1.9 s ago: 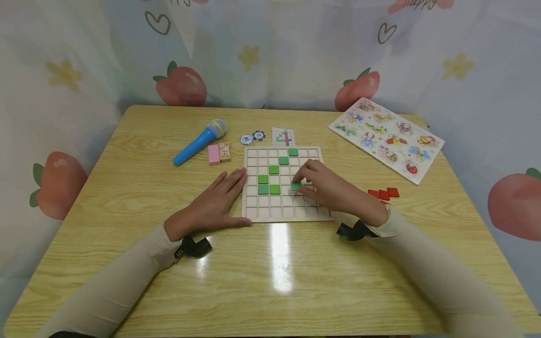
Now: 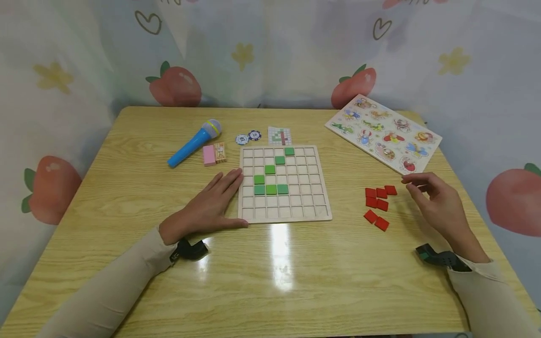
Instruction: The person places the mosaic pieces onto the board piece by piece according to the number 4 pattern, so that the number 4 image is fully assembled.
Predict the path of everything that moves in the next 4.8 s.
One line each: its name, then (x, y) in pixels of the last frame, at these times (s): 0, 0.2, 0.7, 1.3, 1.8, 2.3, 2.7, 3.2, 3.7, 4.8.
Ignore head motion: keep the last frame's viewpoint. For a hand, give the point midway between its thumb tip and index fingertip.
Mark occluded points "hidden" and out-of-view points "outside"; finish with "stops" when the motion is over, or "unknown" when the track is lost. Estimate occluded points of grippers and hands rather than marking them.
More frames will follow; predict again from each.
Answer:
red square mosaic tile: (391, 190) (391, 190) (391, 190) (390, 190) (380, 181) (323, 166) (297, 159) (289, 159) stops
right hand: (410, 182) (405, 186) (397, 191) (397, 193) (384, 184) (327, 167) (301, 161) (291, 162) (298, 164) (390, 227)

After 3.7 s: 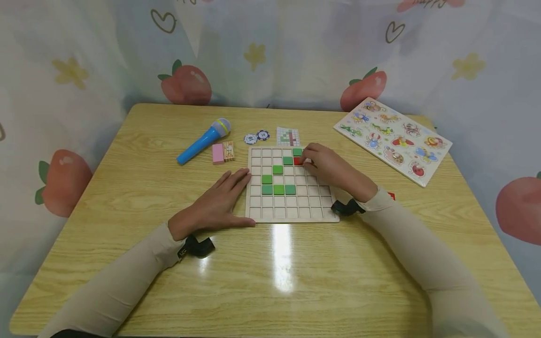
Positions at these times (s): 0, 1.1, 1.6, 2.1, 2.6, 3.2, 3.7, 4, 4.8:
red square mosaic tile: (389, 228) (389, 228) (390, 228) (393, 222) (357, 195) (311, 172) (298, 169) stops
right hand: (306, 165) (398, 231) (397, 233) (398, 227) (362, 198) (316, 174) (302, 172) (302, 172) (378, 203)

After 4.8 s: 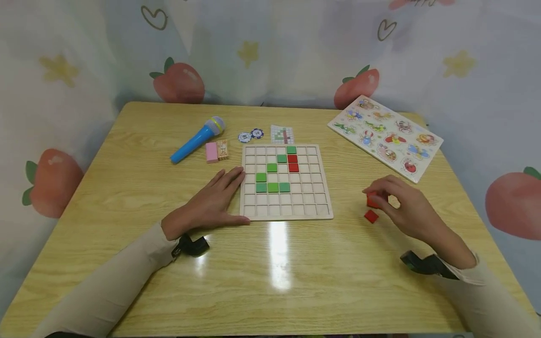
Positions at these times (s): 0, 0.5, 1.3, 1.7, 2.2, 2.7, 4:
red square mosaic tile: (371, 216) (371, 216) (371, 215) (372, 216) (350, 196) (311, 178) (294, 177)
right hand: (370, 199) (382, 220) (376, 219) (375, 219) (352, 199) (313, 181) (298, 181)

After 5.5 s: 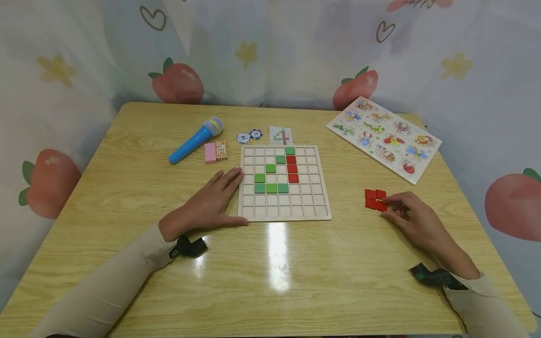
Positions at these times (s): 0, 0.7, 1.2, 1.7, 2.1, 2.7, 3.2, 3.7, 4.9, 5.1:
red square mosaic tile: (381, 206) (384, 206) (359, 194) (312, 187) (296, 189) stops
red square mosaic tile: (380, 194) (380, 194) (380, 194) (380, 194) (380, 194) (380, 194) (380, 194) (380, 194) (371, 193) (355, 192)
right hand: (388, 210) (391, 210) (363, 198) (316, 190) (298, 193) (296, 193) (317, 190) (389, 190) (374, 197) (359, 195)

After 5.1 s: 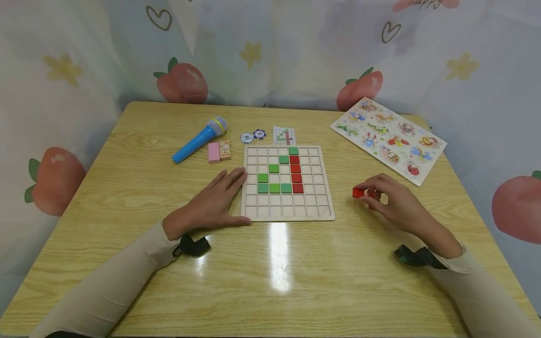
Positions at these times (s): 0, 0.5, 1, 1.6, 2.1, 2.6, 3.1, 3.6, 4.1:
red square mosaic tile: (358, 192) (318, 194) (299, 199) stops
right hand: (362, 196) (321, 196) (303, 205) (302, 207) (356, 190) (381, 204) (379, 209) (382, 208) (376, 204)

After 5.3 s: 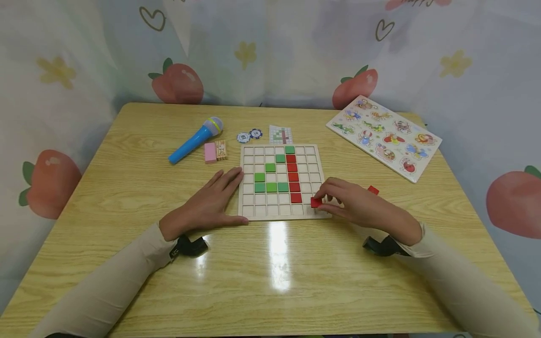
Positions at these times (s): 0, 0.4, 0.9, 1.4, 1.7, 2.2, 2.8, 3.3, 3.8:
red square mosaic tile: (316, 202) (298, 208) stops
red square mosaic tile: (373, 190) (373, 190) (373, 190) (373, 190) (373, 190) (372, 191) (365, 183) (329, 182) hidden
right hand: (320, 208) (303, 216) (303, 218) (368, 187) (379, 189) (377, 194) (368, 186) (332, 184) unknown

